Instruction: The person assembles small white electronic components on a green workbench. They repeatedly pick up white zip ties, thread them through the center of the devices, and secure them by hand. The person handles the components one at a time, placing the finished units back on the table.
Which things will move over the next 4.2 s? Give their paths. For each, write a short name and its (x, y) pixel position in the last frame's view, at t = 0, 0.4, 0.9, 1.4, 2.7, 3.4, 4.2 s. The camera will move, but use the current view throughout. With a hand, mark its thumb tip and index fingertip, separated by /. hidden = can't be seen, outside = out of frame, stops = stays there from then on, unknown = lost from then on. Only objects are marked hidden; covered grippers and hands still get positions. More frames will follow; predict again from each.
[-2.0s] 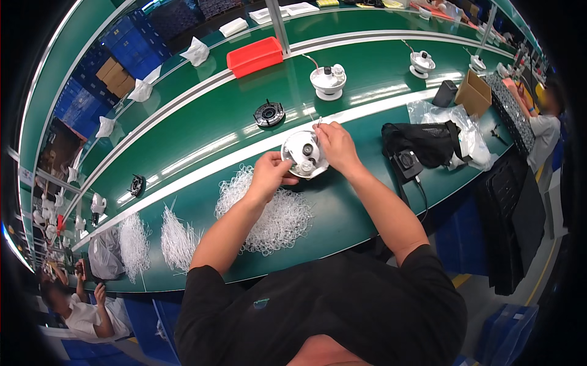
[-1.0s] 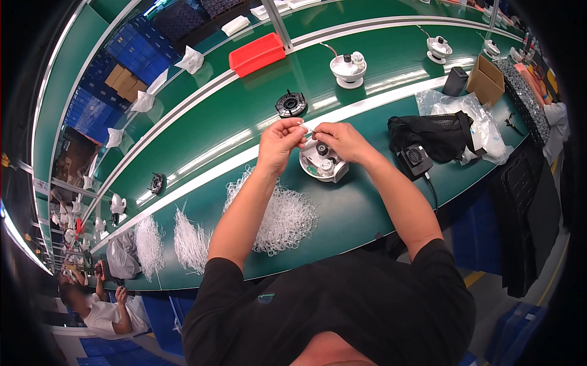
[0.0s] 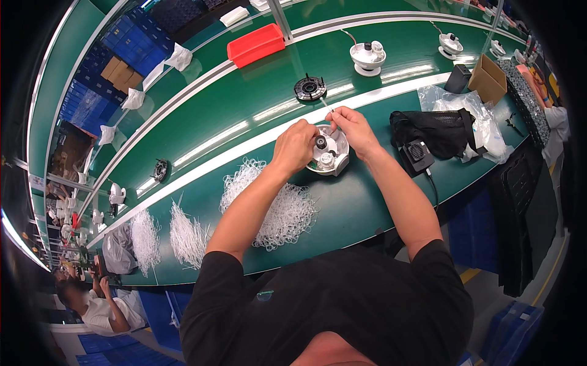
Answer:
white round motor housing: (327, 152) (327, 152) (323, 154) (313, 135) (249, 109) stops
white zip tie: hidden hidden hidden hidden hidden (186, 198) (227, 203)
left hand: (315, 141)/(314, 137) (312, 138)/(310, 136) (307, 135)/(302, 132) (295, 132)/(297, 135) (178, 204)/(176, 206) (189, 204)/(186, 204) (217, 202)/(216, 198)
right hand: (332, 115)/(328, 122) (325, 137)/(325, 132) (329, 137)/(329, 132) (336, 127)/(337, 125) (347, 124)/(348, 123) (348, 124)/(349, 124) (237, 210)/(233, 199)

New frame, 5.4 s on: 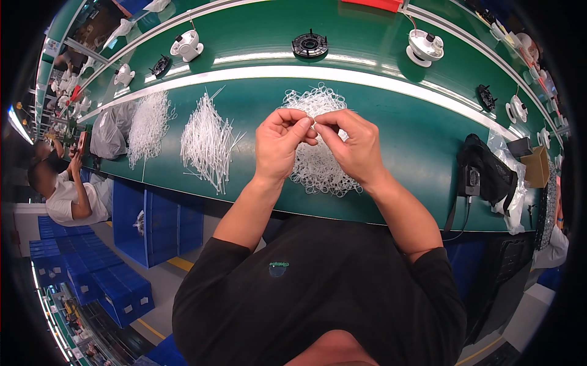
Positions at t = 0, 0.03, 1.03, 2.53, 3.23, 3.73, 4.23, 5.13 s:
white zip tie: hidden hidden hidden (314, 123) (316, 125) (316, 136) hidden hidden
left hand: (305, 120)/(305, 115) (305, 121)/(305, 116) (228, 117)/(223, 118) (307, 124)/(308, 119) (311, 128)/(312, 123) (312, 138)/(315, 134) (226, 121)/(223, 120) (276, 110)/(275, 107)
right hand: (321, 126)/(320, 122) (321, 126)/(320, 122) (331, 134)/(335, 130) (322, 126)/(324, 121) (320, 127)/(324, 122) (320, 134)/(330, 129) (332, 129)/(339, 123) (298, 139)/(302, 129)

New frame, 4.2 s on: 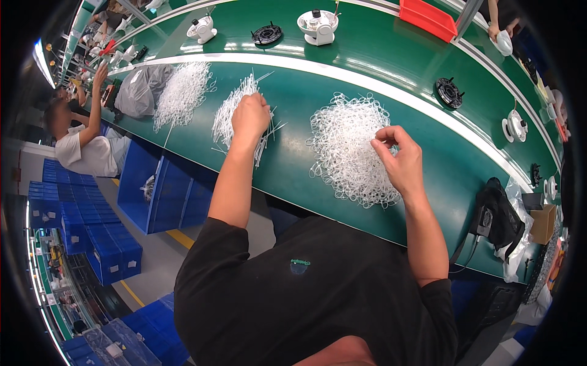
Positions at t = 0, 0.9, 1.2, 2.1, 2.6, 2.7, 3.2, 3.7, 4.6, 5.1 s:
white zip tie: hidden (336, 128) (362, 133) (358, 134) hidden hidden hidden hidden hidden hidden
white zip tie: hidden hidden hidden hidden hidden hidden hidden (348, 131) (356, 134) (358, 137)
left hand: (265, 106)/(263, 105) (329, 110)/(328, 106) (354, 133)/(354, 128) (352, 136)/(353, 131) (324, 118)/(321, 116) (291, 104)/(286, 105) (273, 96)/(269, 99) (341, 119)/(341, 113) (348, 127)/(347, 121) (353, 137)/(354, 133)
right hand: (374, 142)/(381, 138) (344, 144)/(350, 134) (369, 136)/(374, 126) (365, 138)/(367, 135) (371, 139)/(376, 135) (376, 139)/(381, 135) (374, 142)/(378, 138) (353, 143)/(359, 135) (365, 141)/(367, 136) (365, 139)/(367, 137)

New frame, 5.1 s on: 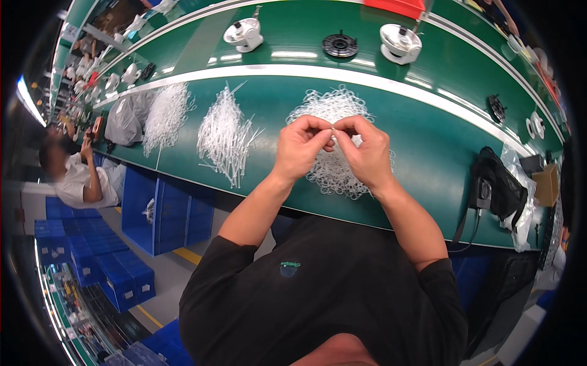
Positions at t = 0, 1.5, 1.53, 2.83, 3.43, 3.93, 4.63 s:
white round motor housing: (400, 43) (400, 43) (400, 43) (400, 43) (400, 43) (400, 43) (492, 89)
white zip tie: hidden (322, 123) (324, 124) (341, 124) (347, 132) (358, 133) (336, 127)
left hand: (328, 131)/(330, 126) (313, 114)/(313, 110) (316, 115)/(316, 110) (335, 121)/(332, 118) (342, 137)/(342, 131) (355, 136)/(355, 131) (334, 128)/(336, 126)
right hand: (339, 131)/(341, 128) (330, 135)/(333, 130) (332, 135)/(335, 130) (349, 131)/(350, 127) (350, 133)/(357, 127) (383, 114)/(394, 106) (474, 88)/(474, 84)

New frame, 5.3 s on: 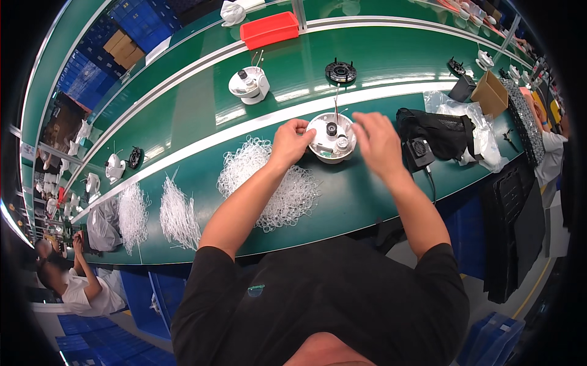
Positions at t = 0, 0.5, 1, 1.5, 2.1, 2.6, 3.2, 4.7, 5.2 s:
white round motor housing: (331, 138) (336, 147) (335, 149) (335, 149) (335, 149) (333, 153) (330, 152) (333, 149) (339, 159)
white zip tie: hidden hidden (309, 107) (320, 116) (328, 131) (328, 133) hidden hidden hidden
left hand: (313, 131)/(307, 127) (317, 142)/(312, 137) (306, 109)/(306, 103) (318, 120)/(318, 115) (325, 137)/(323, 134) (325, 139)/(319, 137) (315, 142)/(314, 144) (318, 139)/(322, 142) (325, 149)/(329, 151)
right hand: (352, 129)/(354, 121) (332, 113)/(328, 114) (325, 118)/(322, 122) (325, 121)/(324, 125) (336, 110)/(332, 117) (336, 139)/(334, 134) (343, 101)/(341, 98) (347, 131)/(340, 124) (337, 132)/(338, 132)

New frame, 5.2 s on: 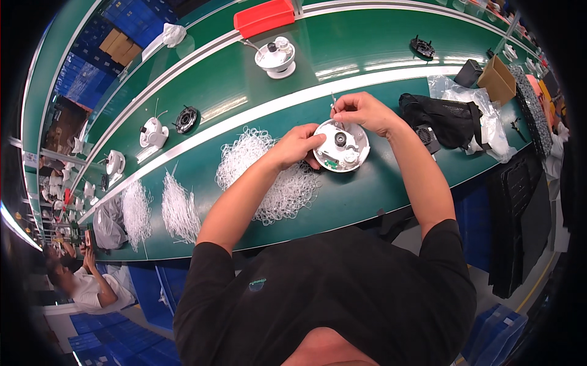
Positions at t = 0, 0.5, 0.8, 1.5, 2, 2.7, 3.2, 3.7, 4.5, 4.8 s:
white round motor housing: (340, 146) (344, 134) (344, 135) (343, 135) (341, 136) stops
looped white zip tie: hidden hidden hidden (293, 156) (285, 116) (319, 103) (320, 100) (329, 106) (335, 117) (335, 117)
left hand: (325, 136)/(330, 137) (288, 126)/(282, 126) (286, 146)/(281, 142) (290, 154)/(286, 152) (283, 118)/(282, 121) (318, 105)/(316, 101) (318, 103)/(313, 103) (326, 110)/(323, 106) (330, 124)/(325, 122) (328, 122)/(323, 120)
right hand: (336, 118)/(338, 118) (343, 102)/(336, 100) (346, 104)/(337, 99) (343, 104)/(337, 104) (334, 110)/(332, 112) (334, 108)/(332, 111) (334, 109)/(333, 114) (336, 108)/(334, 106) (341, 124)/(339, 118) (346, 127)/(347, 121)

